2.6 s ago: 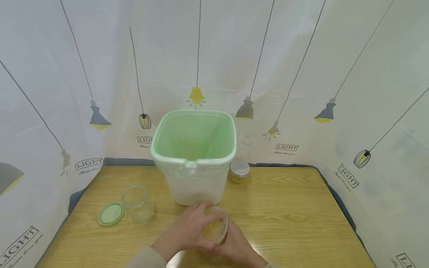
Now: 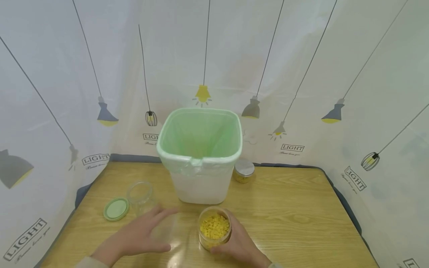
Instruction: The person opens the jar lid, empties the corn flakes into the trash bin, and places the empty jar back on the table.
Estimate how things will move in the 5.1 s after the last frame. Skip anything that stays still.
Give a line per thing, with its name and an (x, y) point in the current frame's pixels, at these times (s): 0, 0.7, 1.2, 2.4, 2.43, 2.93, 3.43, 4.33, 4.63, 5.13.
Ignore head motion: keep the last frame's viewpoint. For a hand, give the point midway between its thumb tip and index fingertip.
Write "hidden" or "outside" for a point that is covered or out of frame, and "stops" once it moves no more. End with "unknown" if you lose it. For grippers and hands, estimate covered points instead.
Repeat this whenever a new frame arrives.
translucent round lid: (164, 231) (147, 230) (141, 233) (121, 241) (122, 241) (119, 237) (118, 234) (115, 229) stops
green round lid: (116, 209) (116, 209) (116, 209) (116, 209) (116, 209) (117, 208) (116, 205) (116, 199) stops
left hand: (178, 223) (161, 226) (153, 228) (128, 231) (128, 231) (124, 231) unknown

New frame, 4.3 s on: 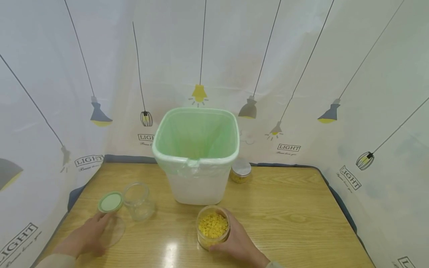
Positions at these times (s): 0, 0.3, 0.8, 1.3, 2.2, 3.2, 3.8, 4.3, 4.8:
clear plastic jar: (213, 227) (213, 227) (216, 225) (225, 221) (237, 215) (262, 185) (268, 146) (255, 120) (240, 112)
yellow corn flakes: (213, 226) (213, 226) (216, 224) (225, 220) (238, 214) (262, 187) (270, 150) (257, 126) (245, 120)
left hand: (116, 226) (113, 223) (119, 203) (141, 176) (162, 138) (168, 145) stops
right hand: (213, 221) (212, 221) (215, 219) (225, 216) (236, 210) (260, 183) (264, 147) (251, 123) (240, 118)

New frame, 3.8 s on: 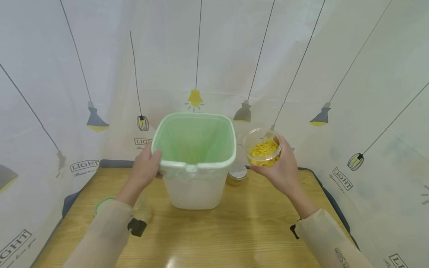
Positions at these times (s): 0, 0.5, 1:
clear plastic jar: (262, 148) (250, 123) (235, 116)
yellow corn flakes: (264, 152) (252, 129) (239, 123)
right hand: (259, 149) (246, 126) (235, 121)

